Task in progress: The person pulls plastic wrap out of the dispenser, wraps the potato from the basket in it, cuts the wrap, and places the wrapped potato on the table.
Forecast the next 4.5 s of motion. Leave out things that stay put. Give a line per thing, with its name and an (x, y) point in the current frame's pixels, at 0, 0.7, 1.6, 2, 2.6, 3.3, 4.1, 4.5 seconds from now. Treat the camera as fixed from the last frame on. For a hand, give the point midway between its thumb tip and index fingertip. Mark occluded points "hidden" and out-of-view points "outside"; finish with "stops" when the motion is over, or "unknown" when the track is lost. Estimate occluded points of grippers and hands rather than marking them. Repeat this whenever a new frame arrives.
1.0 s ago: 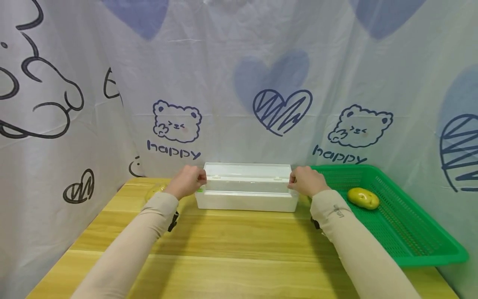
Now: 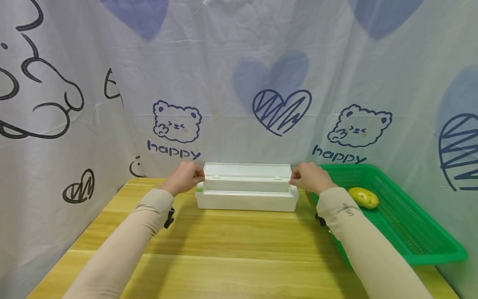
clear plastic wrap sheet: (247, 184) (247, 183) (247, 178) (248, 176) (247, 173) (248, 169) (247, 164) (248, 161)
left hand: (204, 179) (204, 176) (202, 169) (202, 165) (201, 158) (200, 154) (199, 144) (198, 139)
right hand: (287, 183) (288, 179) (290, 171) (290, 168) (291, 162) (292, 156) (294, 148) (296, 143)

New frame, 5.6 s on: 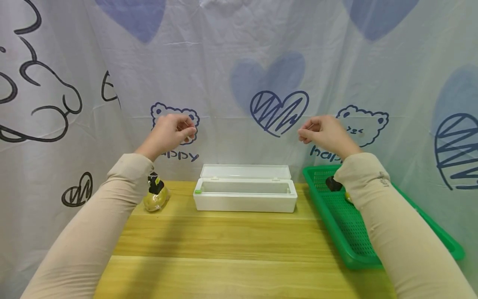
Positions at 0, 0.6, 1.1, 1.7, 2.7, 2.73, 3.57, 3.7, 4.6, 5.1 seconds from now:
clear plastic wrap sheet: (246, 159) (247, 156) (247, 154) (246, 151) (248, 146) (248, 146) (247, 148) (247, 150) (244, 175) (244, 202)
left hand: (196, 133) (196, 128) (196, 124) (195, 118) (197, 106) (197, 107) (190, 114) (189, 117) (173, 169) (169, 219)
right hand: (294, 135) (295, 130) (296, 126) (297, 120) (301, 111) (301, 111) (305, 117) (306, 120) (317, 164) (321, 209)

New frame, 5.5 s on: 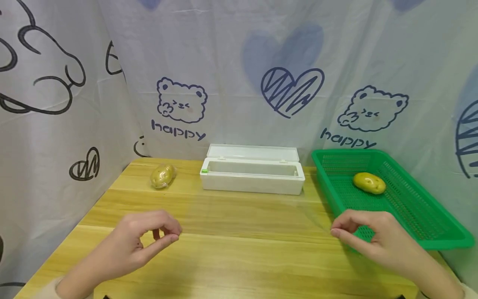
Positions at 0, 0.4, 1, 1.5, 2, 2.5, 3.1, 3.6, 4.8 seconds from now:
clear plastic wrap sheet: (253, 208) (252, 221) (251, 229) stops
left hand: (180, 235) (185, 253) (190, 265) (192, 270) (196, 271) (197, 268) (196, 269) (196, 268) (204, 254)
right hand: (327, 230) (312, 256) (303, 274) (301, 277) (300, 276) (297, 273) (295, 274) (293, 274) (342, 168)

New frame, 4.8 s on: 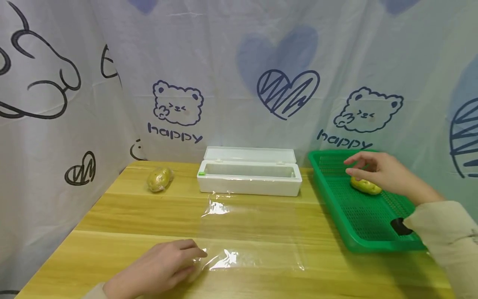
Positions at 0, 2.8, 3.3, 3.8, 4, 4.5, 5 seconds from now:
yellow potato: (366, 184) hidden (367, 190) (363, 183) (360, 179) (354, 173) (338, 174)
left hand: (201, 257) (208, 247) (207, 244) (207, 242) stops

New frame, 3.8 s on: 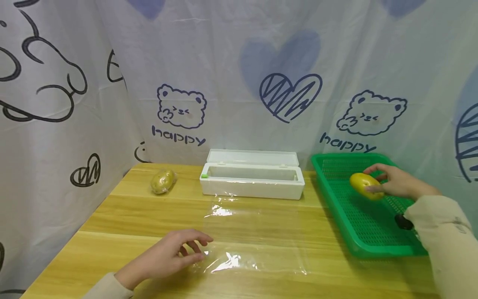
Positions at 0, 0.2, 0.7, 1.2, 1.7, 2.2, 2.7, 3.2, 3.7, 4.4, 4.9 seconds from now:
yellow potato: (367, 186) (364, 183) (357, 176) (340, 177) (316, 189) (294, 204) (270, 219) (253, 234) (248, 241) stops
right hand: (356, 180) (354, 177) (347, 170) (332, 174) (310, 185) (288, 200) (265, 213) (248, 227) (245, 233) stops

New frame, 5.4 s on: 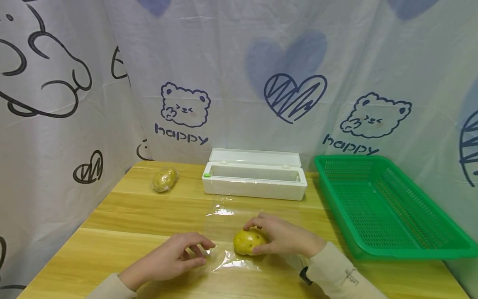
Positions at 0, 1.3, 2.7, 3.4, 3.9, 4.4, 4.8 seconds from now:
left hand: (211, 249) (201, 263) (202, 241) (203, 238) (203, 237) (232, 236) (248, 238)
right hand: (246, 236) (299, 273) (300, 252) (289, 255) (289, 247) stops

